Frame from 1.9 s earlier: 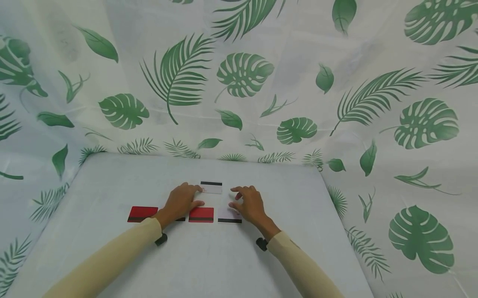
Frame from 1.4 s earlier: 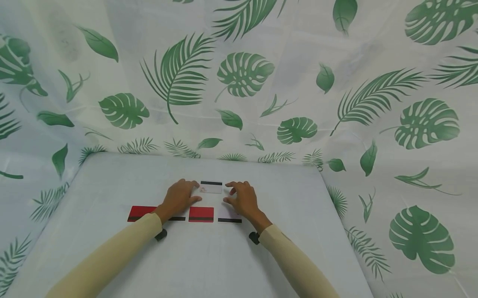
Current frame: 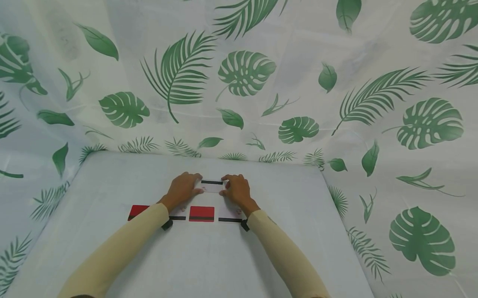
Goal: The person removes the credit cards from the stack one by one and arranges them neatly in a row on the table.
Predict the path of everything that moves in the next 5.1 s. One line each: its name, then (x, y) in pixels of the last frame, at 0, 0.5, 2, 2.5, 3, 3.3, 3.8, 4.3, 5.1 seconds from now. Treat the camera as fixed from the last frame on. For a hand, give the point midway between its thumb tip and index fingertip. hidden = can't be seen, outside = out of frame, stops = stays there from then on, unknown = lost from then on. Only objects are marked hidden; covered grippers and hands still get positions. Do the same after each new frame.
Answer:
white card with black stripe: (212, 186) (212, 187) (219, 187) (223, 190) (226, 193) (228, 194) (232, 196) (237, 199) (245, 204)
left hand: (211, 185) (211, 184) (218, 186) (222, 189) (226, 191) (228, 193) (231, 195) (235, 198) (244, 203)
right hand: (229, 186) (228, 185) (236, 187) (240, 190) (244, 192) (247, 194) (250, 196) (254, 199) (263, 204)

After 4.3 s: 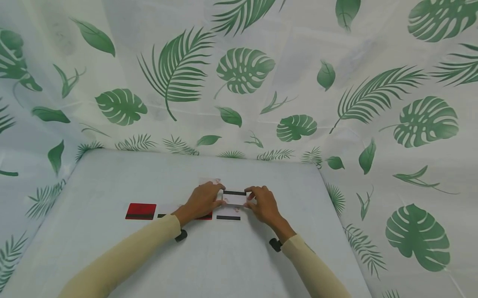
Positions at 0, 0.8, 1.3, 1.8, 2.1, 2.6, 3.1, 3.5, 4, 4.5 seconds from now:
white card with black stripe: (235, 197) (243, 201) (248, 205) (251, 208) (252, 210) (253, 213) (253, 216) (253, 216) (253, 216) (247, 215)
left hand: (233, 196) (242, 201) (247, 203) (250, 206) (251, 208) (252, 211) (253, 213) (252, 214) (251, 211) (243, 205)
right hand: (253, 197) (261, 202) (266, 205) (269, 208) (270, 209) (271, 213) (271, 215) (270, 215) (270, 213) (264, 205)

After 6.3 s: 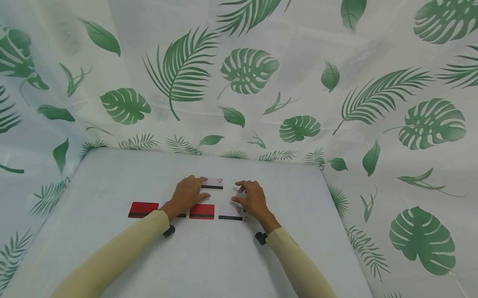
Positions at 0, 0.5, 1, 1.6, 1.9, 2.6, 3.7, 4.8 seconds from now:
white card with black stripe: (213, 184) (213, 184) (213, 184) (213, 184) (211, 183) (212, 183) (216, 183) (230, 185)
left hand: (217, 188) (213, 186) (212, 183) (211, 183) (212, 183) (212, 182) (216, 183) (229, 186)
right hand: (242, 191) (236, 187) (231, 185) (229, 184) (228, 184) (228, 184) (233, 183) (247, 186)

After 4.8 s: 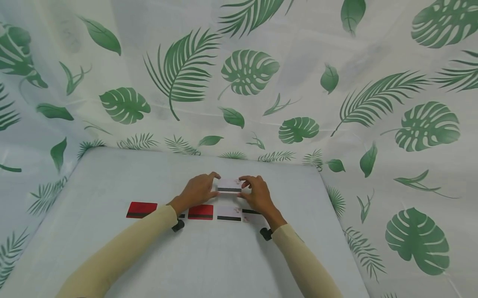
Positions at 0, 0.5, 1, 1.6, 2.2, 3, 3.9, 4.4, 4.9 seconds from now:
white card with black stripe: (229, 185) (237, 189) (244, 192) (254, 198) (260, 202) (269, 209) (276, 215) (278, 218) (278, 218)
left hand: (228, 187) (235, 189) (242, 192) (252, 197) (258, 202) (267, 208) (275, 213) stops
right hand: (246, 186) (253, 191) (260, 194) (270, 199) (276, 204) (286, 211) (293, 216) stops

